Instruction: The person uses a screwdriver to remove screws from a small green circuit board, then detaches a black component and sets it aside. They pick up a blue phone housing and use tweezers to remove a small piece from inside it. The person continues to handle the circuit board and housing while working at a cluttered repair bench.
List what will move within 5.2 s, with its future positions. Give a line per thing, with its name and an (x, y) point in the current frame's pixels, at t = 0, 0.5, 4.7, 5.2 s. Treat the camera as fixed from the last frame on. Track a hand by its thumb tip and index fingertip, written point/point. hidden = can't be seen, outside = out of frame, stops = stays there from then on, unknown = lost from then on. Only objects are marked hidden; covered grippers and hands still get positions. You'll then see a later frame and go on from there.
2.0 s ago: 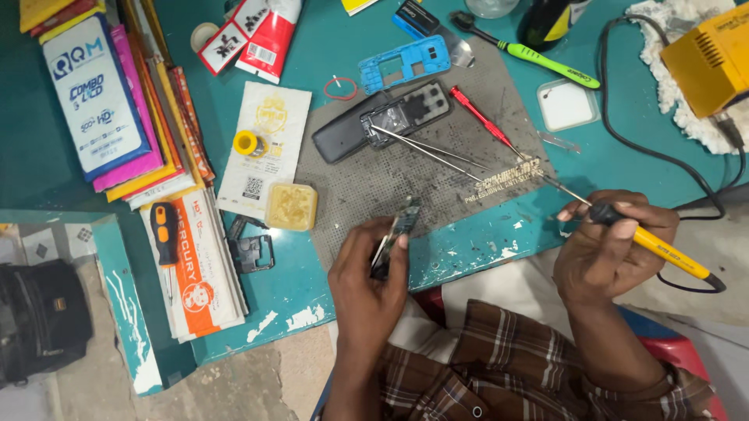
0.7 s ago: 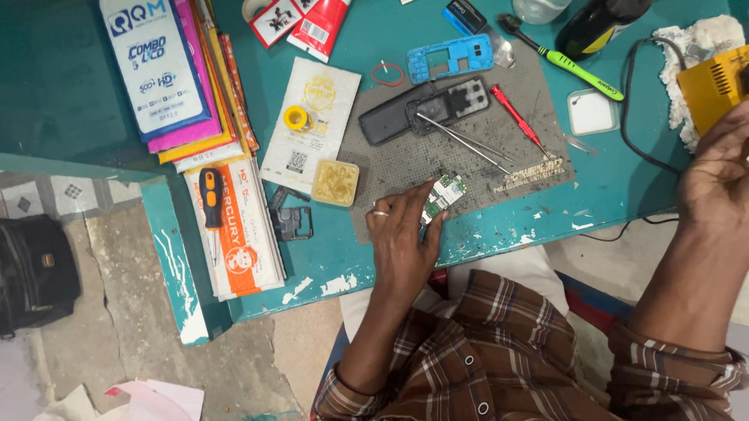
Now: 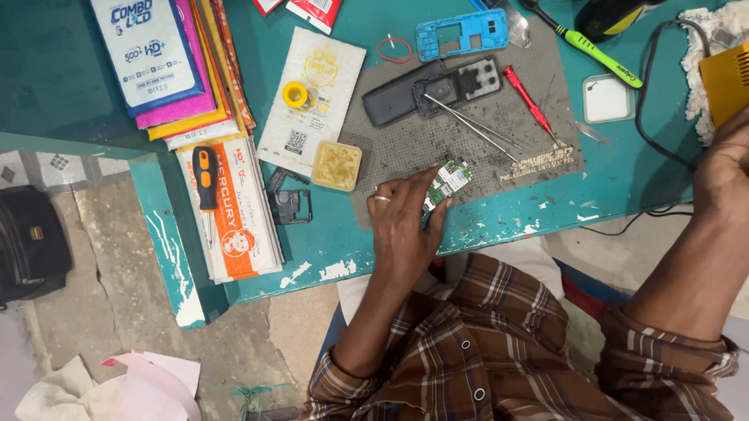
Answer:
right hand: outside (746, 124)/(748, 97) (577, 147)/(606, 139) (582, 168)/(606, 156)

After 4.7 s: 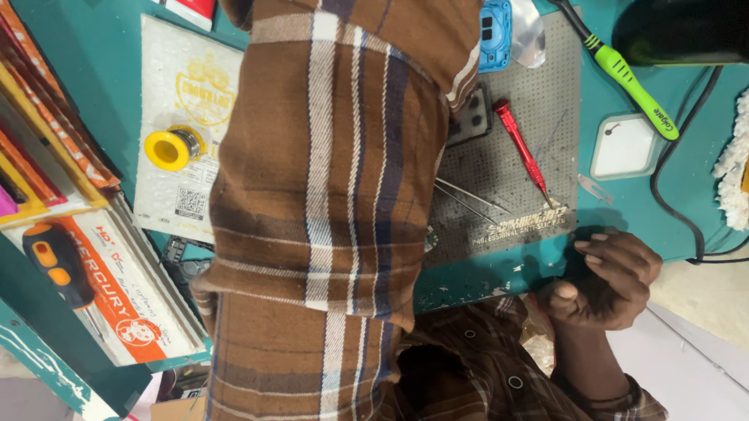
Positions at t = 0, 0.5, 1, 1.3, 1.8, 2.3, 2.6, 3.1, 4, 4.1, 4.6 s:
green phone circuit board with screen and speaker: (429, 239) (429, 239) (429, 239) (400, 243) (406, 238) (400, 254) (421, 259) (437, 268) (429, 294) (431, 296) (437, 323)
right hand: (558, 285)/(595, 262) (559, 310)/(591, 284) (560, 332)/(583, 312) (554, 312)/(578, 311) (556, 325)/(574, 327) (439, 380)/(466, 381) (427, 369)/(437, 297) (444, 379)/(462, 322) outside/(495, 401) outside/(497, 409) outside

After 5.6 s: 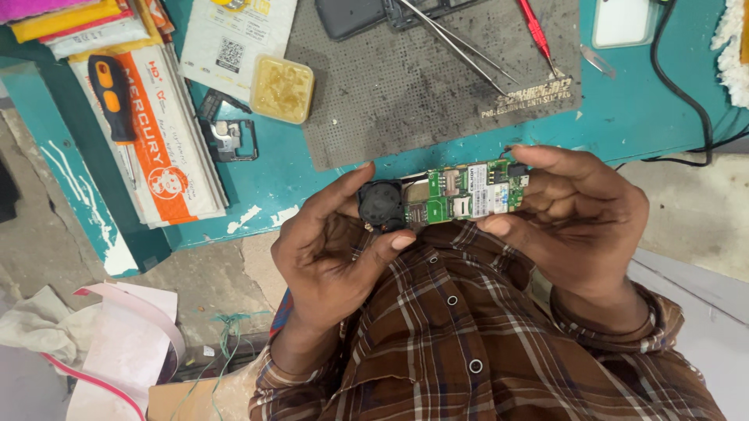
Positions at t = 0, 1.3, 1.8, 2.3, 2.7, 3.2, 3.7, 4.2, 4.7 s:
green phone circuit board with screen and speaker: (445, 195) (426, 202) (408, 183) (410, 213) (416, 228) stops
left hand: (406, 234)/(363, 170) (420, 215)/(406, 175) (418, 203)/(373, 139) (423, 240)/(361, 221) (428, 254)/(367, 235) (430, 255)/(366, 234) (432, 254)/(367, 239) (433, 254)/(368, 238) (429, 256)/(369, 226)
right hand: (494, 216)/(523, 150) (486, 188)/(484, 187) (454, 196)/(465, 188) (494, 227)/(481, 206) (477, 235)/(473, 223) (474, 237)/(474, 223) (475, 236)/(477, 227) (479, 240)/(476, 224) (512, 225)/(498, 196)

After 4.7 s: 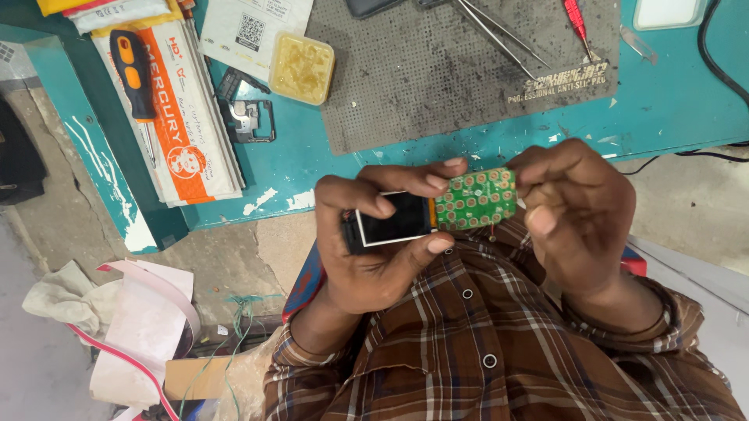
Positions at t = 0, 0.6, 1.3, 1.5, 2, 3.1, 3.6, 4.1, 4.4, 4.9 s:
green phone circuit board with screen and speaker: (432, 210) (455, 168) (457, 162) (457, 162) (464, 159) (543, 96) (536, 96) (559, 62) (551, 32) (551, 35)
blue phone housing: hidden hidden hidden hidden hidden hidden hidden outside (402, 144) (394, 141)
left hand: (446, 240)/(385, 206) (438, 197)/(404, 115) (437, 181)/(415, 109) (439, 180)/(416, 107) (449, 184)/(434, 112) (455, 45)/(461, 11) outside outside (419, 137)/(414, 123) (406, 132)/(402, 110)
right hand: (535, 211)/(521, 182) (508, 184)/(511, 164) (514, 186)/(515, 167) (515, 187)/(514, 170) (494, 185)/(525, 144) (571, 103)/(545, 64) (565, 100)/(540, 63) (576, 58)/(570, 42) (562, 19)/outside (628, 63)/(628, 75)

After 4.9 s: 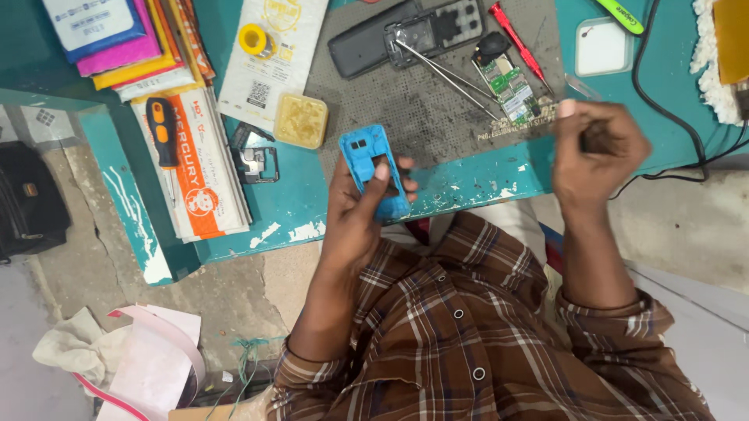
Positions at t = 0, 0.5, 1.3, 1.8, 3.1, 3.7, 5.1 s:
green phone circuit board with screen and speaker: (506, 82) (504, 78) (497, 76) (479, 145) (475, 158) (463, 189) (470, 206)
blue phone housing: (374, 173) (390, 121) (382, 126) stops
left hand: (384, 165)/(382, 148) (401, 131)/(376, 94) (423, 183)/(410, 166) (457, 160)/(445, 134) (460, 178)/(449, 164) (460, 202)/(453, 186) (474, 231)/(474, 214)
right hand: (571, 101)/(573, 110) (508, 92)/(527, 75) (492, 85)/(501, 62) (476, 156)/(504, 99) (458, 195)/(487, 119) (494, 190)/(506, 150) (486, 219)/(501, 202)

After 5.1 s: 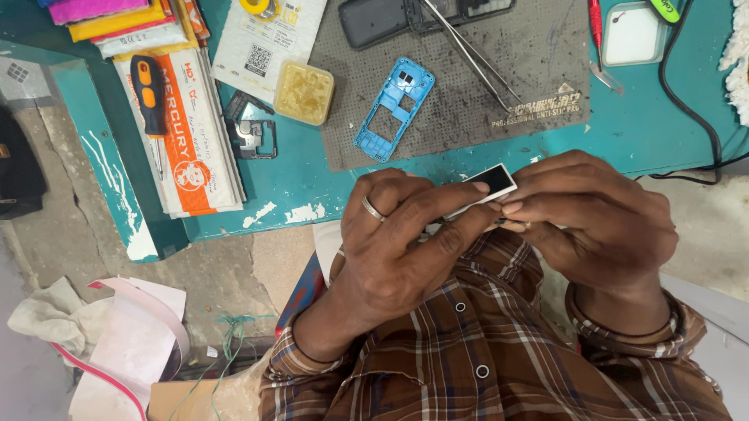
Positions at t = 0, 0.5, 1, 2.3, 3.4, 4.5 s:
green phone circuit board with screen and speaker: (482, 199) (480, 194) (469, 174) (461, 175) (471, 169) (467, 125)
left hand: (489, 226)/(492, 208) (480, 220)/(481, 203) (457, 180)/(454, 170) (437, 174)/(436, 160) (455, 167)/(449, 152) (401, 143)/(361, 97)
right hand: (499, 213)/(518, 197) (507, 212)/(543, 173) (517, 172)/(550, 124) (495, 178)/(503, 171) (482, 189)/(479, 163) (474, 125)/(479, 108)

